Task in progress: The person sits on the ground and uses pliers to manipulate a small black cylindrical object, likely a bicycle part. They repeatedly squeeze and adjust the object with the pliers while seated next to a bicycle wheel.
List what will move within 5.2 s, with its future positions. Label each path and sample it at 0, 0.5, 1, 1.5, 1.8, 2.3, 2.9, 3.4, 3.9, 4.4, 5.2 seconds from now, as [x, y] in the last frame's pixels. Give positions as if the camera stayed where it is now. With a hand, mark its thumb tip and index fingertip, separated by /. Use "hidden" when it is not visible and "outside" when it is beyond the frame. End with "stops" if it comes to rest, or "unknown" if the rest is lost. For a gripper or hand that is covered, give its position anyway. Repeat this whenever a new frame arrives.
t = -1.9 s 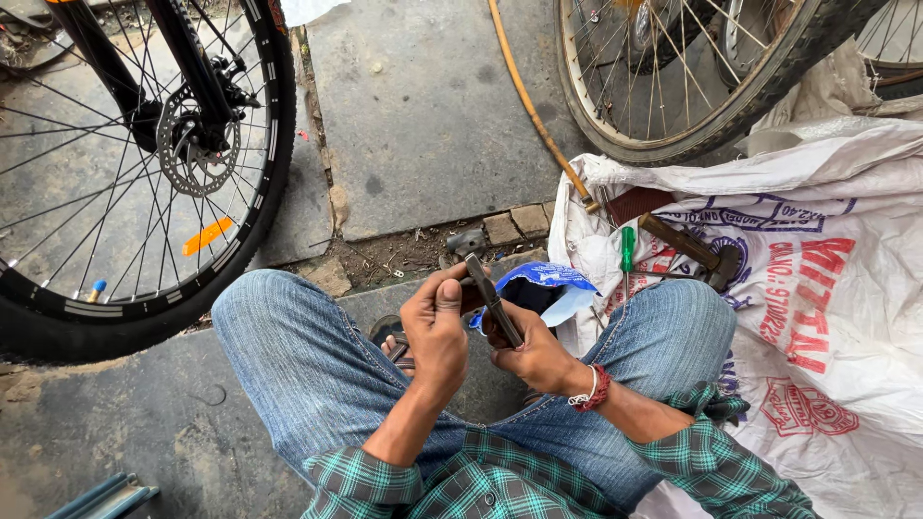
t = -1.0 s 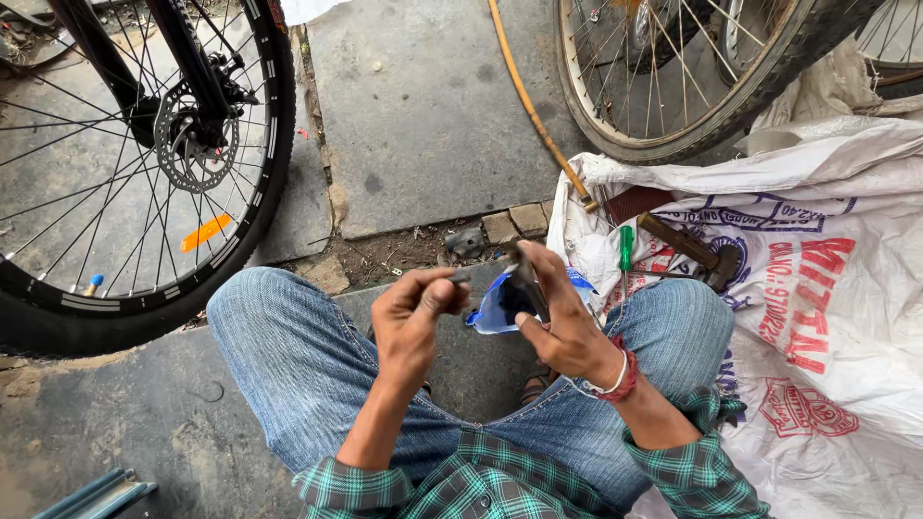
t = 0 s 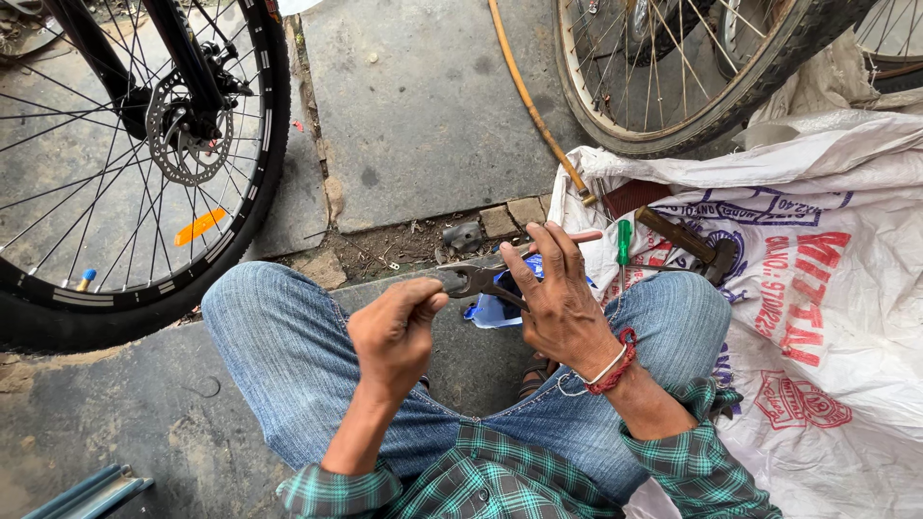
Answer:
red-handled pliers: [490, 281] [490, 280] [507, 288] [486, 289] [590, 284] [841, 364] [805, 323] [779, 320] [723, 279] [504, 306] [494, 301]
small black cylindrical part: [440, 290] [424, 275] [429, 265] [455, 271] [482, 269] hidden hidden hidden hidden hidden hidden
blue plastic pouch: [500, 298] [500, 298] [500, 298] [500, 298] [500, 298] [500, 298] [543, 280] [528, 278] [550, 286] [531, 284] [531, 284]
left hand: [442, 291]/[432, 283] [416, 282]/[414, 273] [418, 285]/[415, 270] [446, 286]/[440, 281] [476, 275]/[475, 259] [635, 336]/[638, 325] [520, 306]/[517, 302] [519, 288]/[519, 281] [520, 288]/[510, 279] [419, 244]/[417, 255] [441, 263]/[442, 256]
right hand: [537, 296]/[504, 244] [539, 298]/[505, 245] [504, 331]/[496, 259] [486, 354]/[465, 285] [590, 306]/[579, 263] [823, 393]/[826, 341] [789, 365]/[786, 313] [761, 347]/[760, 305] [712, 288]/[692, 281] [519, 376]/[501, 322] [510, 348]/[499, 287]

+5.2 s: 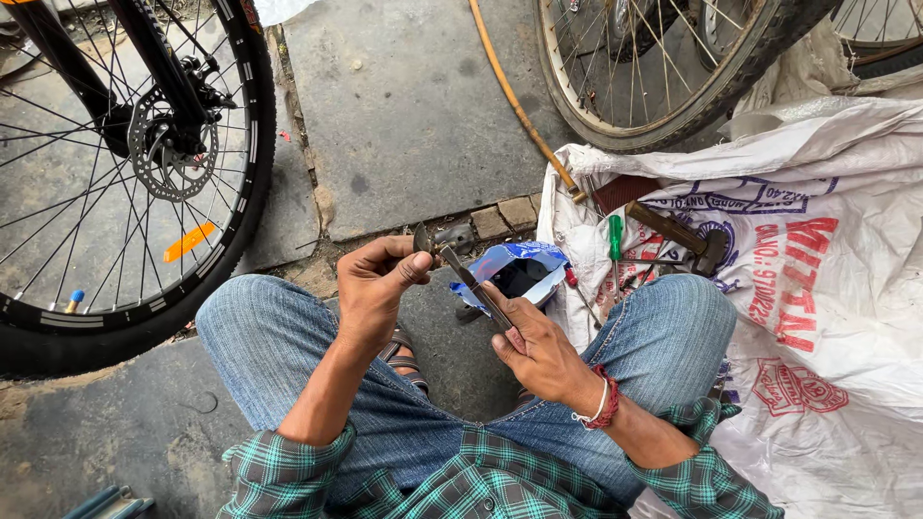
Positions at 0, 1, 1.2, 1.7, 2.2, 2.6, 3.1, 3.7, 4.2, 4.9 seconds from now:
red-handled pliers: [480, 294] [472, 316] [471, 319] [501, 281] [481, 303] [483, 293] [474, 302] [470, 304] [465, 335] [467, 314]
small metal part with round disc: [427, 247] [425, 275] [425, 282] [450, 243] [433, 275] [444, 251] [416, 293] [416, 279] [424, 276] [426, 261]
left hand: [425, 258]/[426, 251] [416, 250]/[415, 281] [418, 255]/[411, 287] [427, 270]/[417, 234] [428, 252]/[425, 293] [454, 298]/[429, 249] [428, 257]/[414, 303] [422, 257]/[429, 271] [430, 274]/[429, 255] [418, 253]/[432, 250]
right hand: [498, 339]/[484, 280] [506, 370]/[486, 307] [509, 364]/[491, 303] [523, 339]/[506, 278] [510, 353]/[492, 294] [514, 368]/[490, 302] [514, 340]/[496, 286] [506, 356]/[491, 293] [516, 394]/[461, 356] [512, 371]/[460, 337]

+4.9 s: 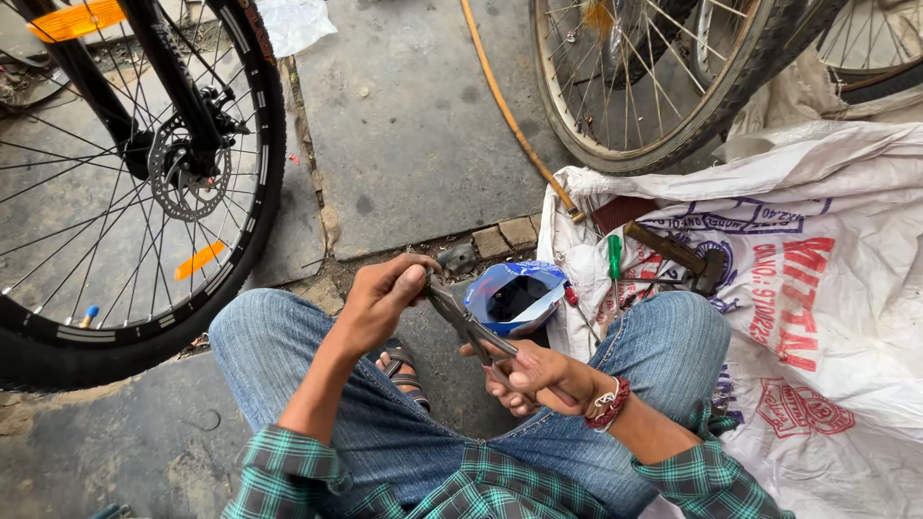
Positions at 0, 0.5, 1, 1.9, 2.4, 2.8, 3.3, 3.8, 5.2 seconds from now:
red-handled pliers: [470, 329] [475, 313] [470, 313] [471, 328] [470, 327] [468, 309] [464, 307] [468, 298] [473, 312]
small metal part with round disc: [430, 277] [425, 262] [422, 287] [426, 283] [416, 281] [411, 266] [419, 279] [412, 268] [415, 280]
left hand: [422, 269]/[435, 266] [417, 265]/[424, 253] [428, 269]/[418, 267] [428, 284]/[439, 267] [426, 287]/[433, 258] [417, 259]/[415, 272] [423, 270]/[413, 269] [413, 263]/[424, 259] [417, 262]/[408, 274]
right hand: [515, 384]/[463, 352] [504, 370]/[487, 310] [496, 369]/[489, 306] [501, 387]/[468, 337] [500, 382]/[469, 334] [491, 370]/[489, 302] [498, 364]/[488, 303] [503, 353]/[500, 288] [503, 366]/[496, 299]

